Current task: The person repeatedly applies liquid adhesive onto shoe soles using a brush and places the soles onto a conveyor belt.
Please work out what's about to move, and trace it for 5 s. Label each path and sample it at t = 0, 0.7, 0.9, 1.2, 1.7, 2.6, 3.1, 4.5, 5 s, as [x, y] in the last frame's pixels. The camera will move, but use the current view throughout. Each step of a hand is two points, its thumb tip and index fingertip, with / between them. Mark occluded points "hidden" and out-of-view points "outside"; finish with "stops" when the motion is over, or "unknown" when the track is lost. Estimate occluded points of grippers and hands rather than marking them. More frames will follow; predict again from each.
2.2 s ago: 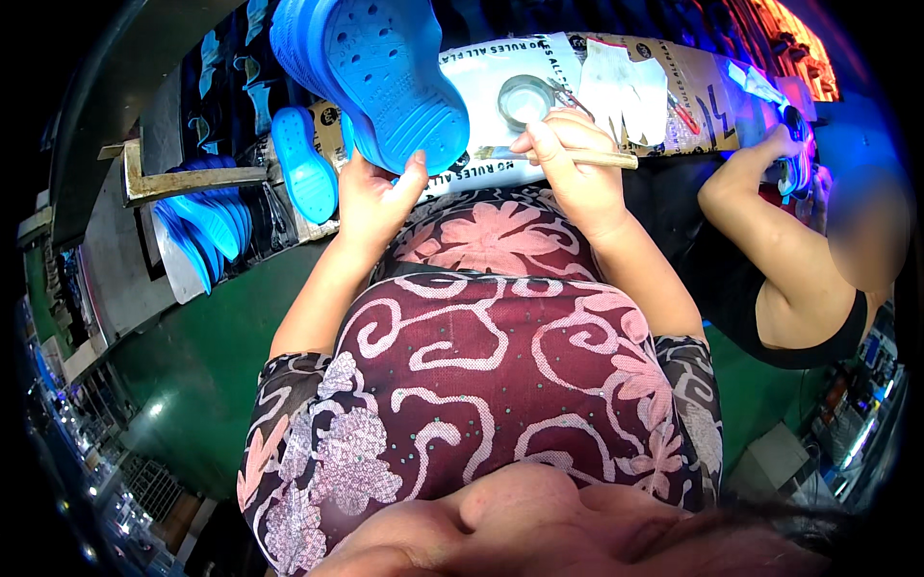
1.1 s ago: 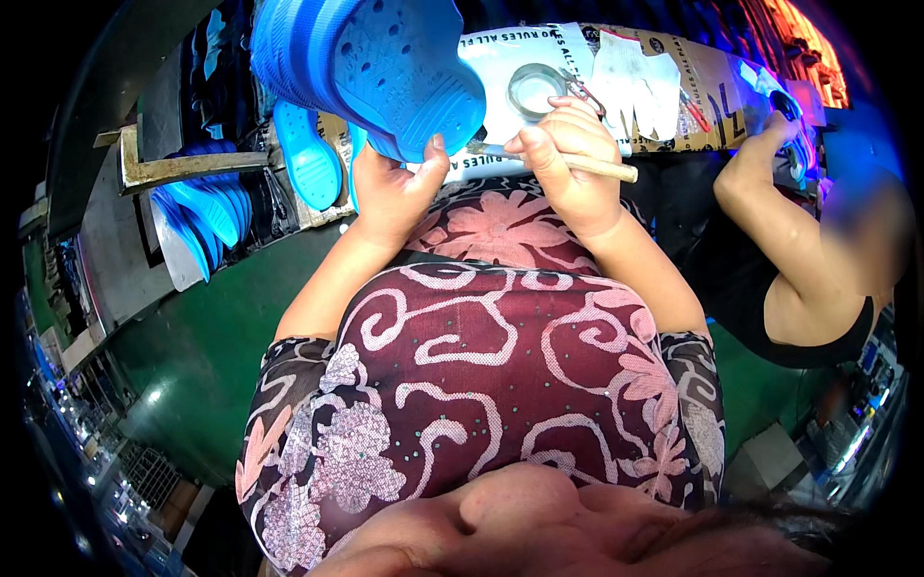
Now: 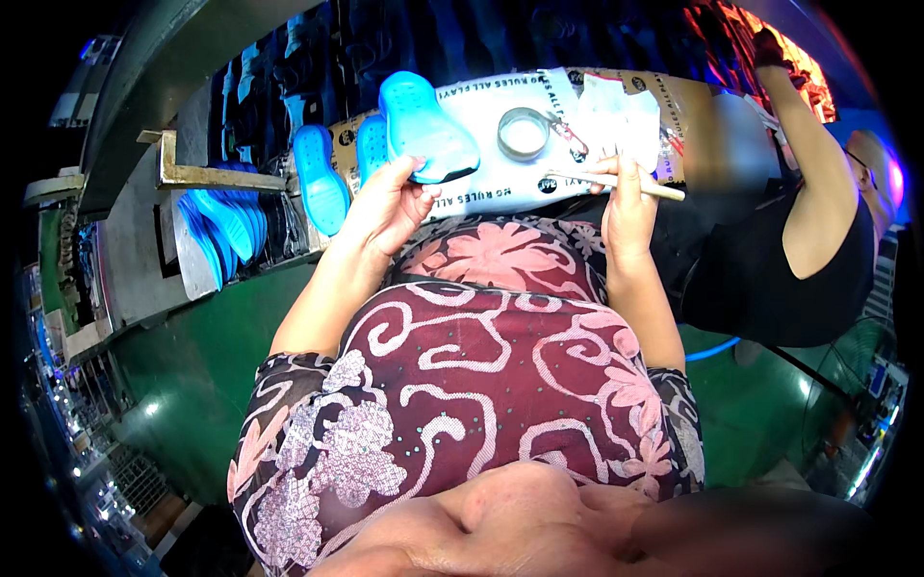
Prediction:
wooden-handled glue brush: [615, 182] [645, 202] [627, 199] [611, 188] [589, 144] [594, 148] [538, 190] [536, 199] [543, 195]
blue shoe sole: [372, 150] [372, 150] [372, 150] [372, 150] [384, 177] [388, 118] [400, 93] [392, 109] [396, 111]
right hand: [628, 154]/[594, 170] [657, 179]/[630, 189] [638, 176]/[611, 186] [610, 165]/[587, 177] [579, 124]/[571, 133] [602, 121]/[575, 137] [517, 169]/[516, 183] [502, 182]/[516, 188] [509, 179]/[520, 187]

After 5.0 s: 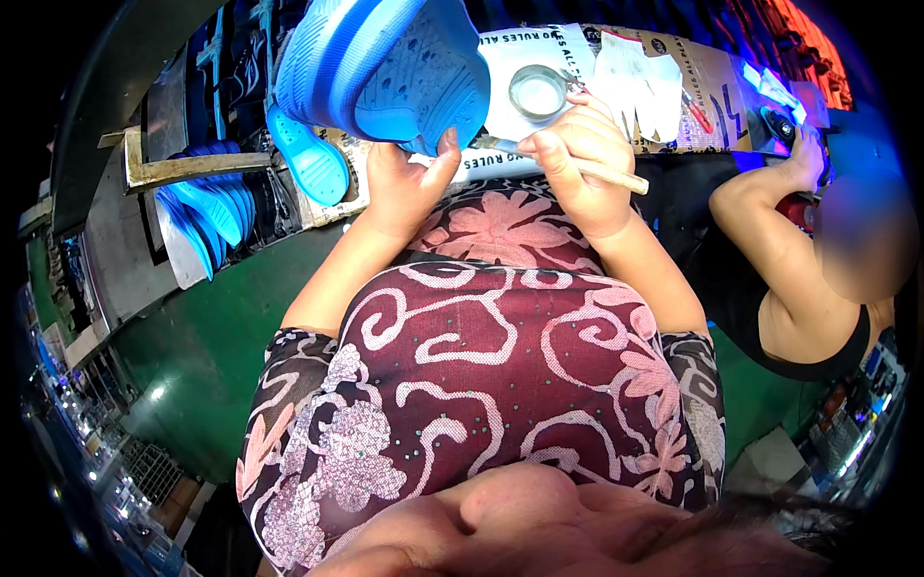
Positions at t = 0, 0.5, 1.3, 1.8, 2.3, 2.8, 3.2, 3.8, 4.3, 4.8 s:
wooden-handled glue brush: [563, 162] [569, 169] [677, 183] [643, 170] [605, 148] [610, 146] [568, 160] [568, 160] [568, 160] [552, 172]
blue shoe sole: [393, 69] [383, 81] [720, 50] hidden hidden hidden hidden hidden hidden hidden
blue shoe sole: [308, 156] [308, 156] [308, 156] [308, 156] [299, 155] [333, 123] [400, 55] stops
left hand: [455, 138]/[428, 103] [448, 137]/[438, 102] [696, 126]/[697, 60] [627, 19]/outside [312, 190]/[294, 179] [385, 171]/[374, 153] [434, 136]/[420, 115] [436, 141]/[423, 116] [440, 145]/[427, 118] [446, 142]/[432, 115]
right hand: [526, 144]/[537, 152] [539, 143]/[548, 157] [673, 145]/[642, 150] [656, 147]/[627, 154] [600, 124]/[573, 137] [618, 120]/[593, 136] [549, 132]/[539, 151] [546, 136]/[545, 152] [549, 136]/[546, 152] [518, 156]/[529, 162]

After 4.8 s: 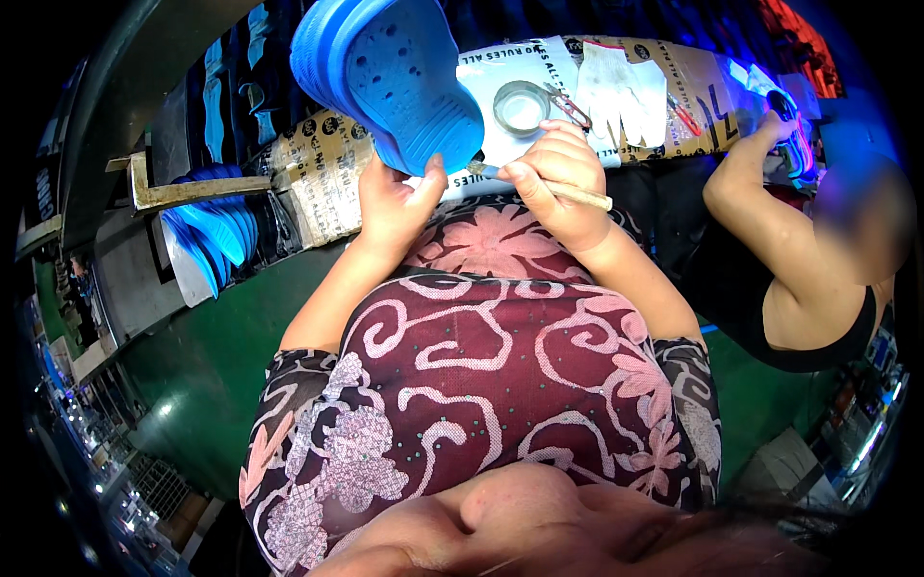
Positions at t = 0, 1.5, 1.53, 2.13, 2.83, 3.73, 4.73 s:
wooden-handled glue brush: [541, 185] [631, 179] [622, 177] [616, 179] [440, 121] [279, 203] [393, 163]
blue shoe sole: [393, 81] [472, 39] [534, 58] hidden hidden hidden hidden
stack of blue shoe soles: [195, 250] [195, 250] [195, 250] [195, 250] [195, 250] [215, 255] [310, 193]
stack of blue shoe soles: [237, 226] [237, 226] [237, 226] [237, 226] [237, 226] [231, 214] [344, 172]
blue shoe sole: [221, 231] [221, 231] [221, 231] [221, 231] [221, 231] [234, 208] [351, 160]
left hand: [440, 160]/[426, 135] [462, 171]/[459, 96] [491, 166]/[494, 90] [642, 13]/[650, 10] [185, 285]/[190, 292] [220, 252]/[229, 244] [308, 194]/[305, 185]
right hand: [507, 172]/[519, 176] [621, 150]/[596, 160] [622, 155]/[597, 164] [622, 156]/[598, 167] [428, 95]/[422, 113] [261, 224]/[272, 183] [370, 195]/[403, 163]

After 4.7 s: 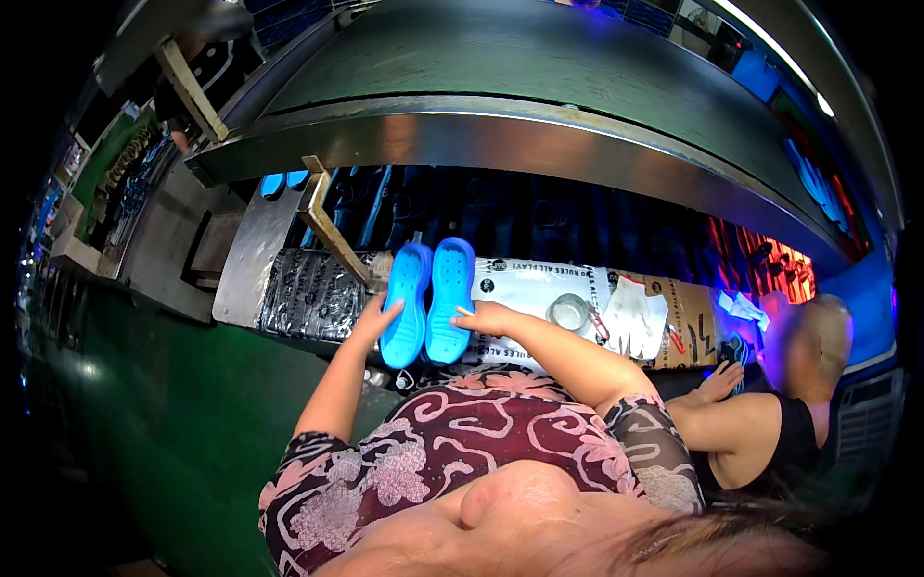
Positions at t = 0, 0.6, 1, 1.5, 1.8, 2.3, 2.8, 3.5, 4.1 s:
wooden-handled glue brush: [471, 316] [568, 303] [615, 332] [601, 321] [586, 319] [596, 322] [609, 323] [573, 335] [580, 337]
stack of blue shoe soles: [406, 304] [434, 277] stops
blue shoe sole: [449, 299] [446, 299] [434, 297] [442, 306] [461, 322] [467, 294] [489, 244] [501, 255] [499, 256]
left hand: [400, 305]/[393, 297] [434, 310]/[427, 283] [419, 310]/[411, 307] [424, 316]/[421, 299] [446, 340]/[450, 332] [472, 344]/[469, 328] [504, 301]/[495, 284] [513, 312]/[506, 290] [514, 315]/[505, 292]
right hand: [450, 329]/[472, 320] [561, 279]/[545, 282] [643, 324]/[609, 323] [596, 310]/[590, 314] [579, 310]/[580, 314] [597, 309]/[593, 312] [618, 309]/[598, 313] [565, 323]/[559, 327] [570, 322]/[568, 330]

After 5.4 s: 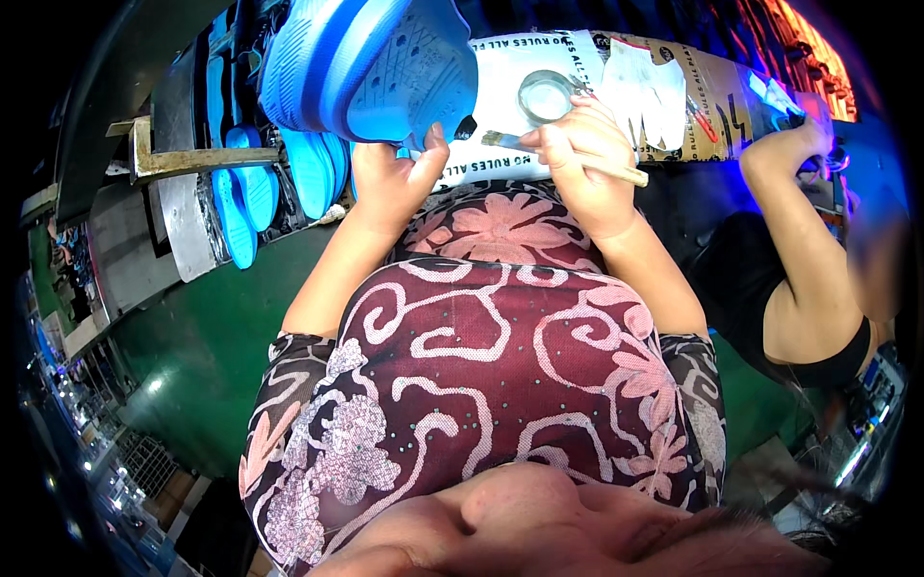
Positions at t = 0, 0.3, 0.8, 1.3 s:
wooden-handled glue brush: [564, 156] [595, 142] [649, 174] [628, 161]
blue shoe sole: [375, 68] [358, 71] [632, 82] hidden
left hand: [437, 135]/[426, 107] [432, 119]/[425, 92] [581, 187]/[597, 89] unknown
right hand: [544, 131]/[537, 143] [587, 114]/[568, 123] [636, 141]/[612, 150] [633, 139]/[607, 145]

